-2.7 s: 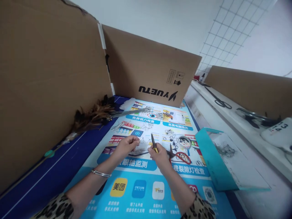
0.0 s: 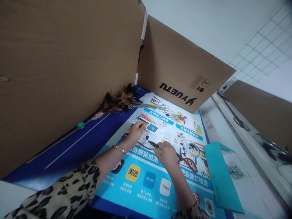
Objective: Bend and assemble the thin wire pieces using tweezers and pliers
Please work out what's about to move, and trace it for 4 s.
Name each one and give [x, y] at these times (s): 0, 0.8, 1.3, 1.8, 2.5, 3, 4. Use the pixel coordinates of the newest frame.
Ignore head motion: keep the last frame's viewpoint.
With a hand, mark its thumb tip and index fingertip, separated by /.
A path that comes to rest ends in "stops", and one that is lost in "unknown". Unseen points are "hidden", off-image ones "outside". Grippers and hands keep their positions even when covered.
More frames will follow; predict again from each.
black and yellow needle-nose pliers: [156, 146] [154, 145] [154, 146] [157, 149] [163, 151] [160, 150] [158, 149]
right hand: [155, 149]/[159, 147] [154, 148]/[157, 148] [153, 148]/[157, 150] [157, 151]/[160, 153] [163, 154]/[165, 153] [160, 154]/[163, 152] [158, 152]/[159, 153]

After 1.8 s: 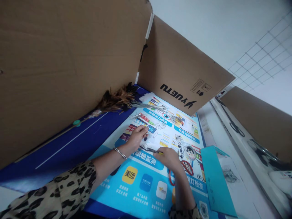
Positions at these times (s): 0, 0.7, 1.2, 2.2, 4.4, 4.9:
black and yellow needle-nose pliers: [155, 151] [161, 153] [158, 152] [156, 151] [148, 146] [151, 145]
thin silver wire: [148, 134] [149, 135] [149, 135] [148, 135] [143, 138] [146, 136]
right hand: [155, 153]/[158, 155] [162, 156]/[163, 155] [159, 156]/[161, 154] [156, 154]/[157, 155] [149, 150]/[150, 145] [151, 149]/[153, 145]

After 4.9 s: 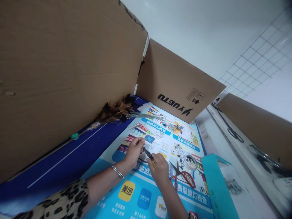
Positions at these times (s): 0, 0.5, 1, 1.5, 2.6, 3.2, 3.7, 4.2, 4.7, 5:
black and yellow needle-nose pliers: [149, 155] [164, 149] [162, 151] [165, 150] [171, 148] [169, 148] [165, 150] [165, 149] [174, 150] [171, 150]
thin silver wire: [143, 146] [153, 147] [157, 155] [158, 156] [161, 156] [160, 156] [158, 155] [158, 155] [161, 159] [159, 158]
left hand: [145, 140]/[145, 142] [151, 145]/[150, 148] [156, 153]/[153, 156] [156, 153]/[154, 157] [157, 155]/[154, 158] [157, 154]/[153, 158] [157, 153]/[154, 156] [155, 153]/[152, 157] [157, 156]/[156, 159] [156, 155]/[154, 159]
right hand: [149, 160]/[151, 155] [164, 154]/[163, 153] [162, 156]/[161, 159] [163, 155]/[162, 158] [169, 153]/[167, 156] [168, 154]/[166, 156] [164, 155]/[163, 159] [163, 155]/[162, 157] [171, 153]/[169, 155] [167, 154]/[166, 156]

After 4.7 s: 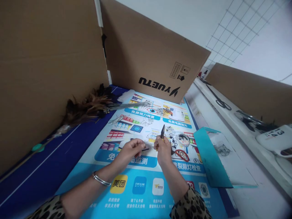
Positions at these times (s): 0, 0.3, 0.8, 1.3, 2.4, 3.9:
black and yellow needle-nose pliers: [162, 133] [159, 134] [158, 133] [151, 138] [152, 145] [150, 149]
thin silver wire: [150, 145] [147, 145] [147, 145] [145, 152] [142, 150] [140, 154]
left hand: [144, 144]/[144, 147] [143, 143]/[143, 147] [143, 144]/[144, 146] [144, 145]/[143, 144] [142, 144]/[141, 149] [141, 151]/[139, 157]
right hand: [159, 137]/[158, 139] [156, 139]/[155, 141] [156, 138]/[154, 140] [150, 143]/[149, 145] [153, 148]/[153, 145] [149, 154]/[150, 152]

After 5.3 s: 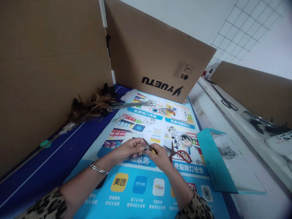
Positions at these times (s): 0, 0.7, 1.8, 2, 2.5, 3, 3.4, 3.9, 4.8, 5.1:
black and yellow needle-nose pliers: [150, 147] [153, 144] [154, 144] [155, 143] [157, 141] [158, 140] [157, 141] [155, 142] stops
thin silver wire: [145, 151] [147, 150] [148, 148] [148, 147] [148, 144] [147, 142] [147, 143] [148, 146] stops
left hand: [145, 147]/[145, 148] [145, 148]/[144, 149] [145, 145]/[144, 148] [144, 144]/[143, 147] [143, 141]/[142, 143] [142, 140]/[142, 143] [143, 141]/[142, 144] [146, 146]/[147, 139] [144, 144]/[146, 144] [143, 144]/[145, 146]
right hand: [148, 151]/[150, 153] [151, 149]/[151, 150] [152, 148]/[152, 149] [153, 147]/[154, 149] [156, 145]/[157, 148] [157, 144]/[158, 147] [156, 145]/[156, 147] [154, 147]/[153, 149] stops

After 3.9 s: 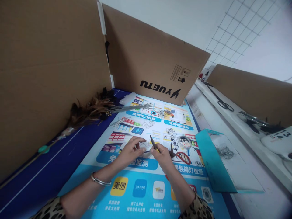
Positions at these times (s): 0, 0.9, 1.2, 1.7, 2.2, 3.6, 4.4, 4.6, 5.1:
black and yellow needle-nose pliers: [154, 144] [153, 145] [153, 145] [151, 147] [151, 148] [155, 147] [152, 150] stops
thin silver wire: [147, 148] [147, 148] [146, 148] [145, 149] [144, 149] [144, 146] [143, 150] stops
left hand: [145, 148]/[146, 141] [144, 146]/[145, 146] [142, 147]/[144, 149] [142, 147]/[143, 150] [143, 147]/[142, 150] [140, 144]/[140, 147] [142, 149]/[139, 152] stops

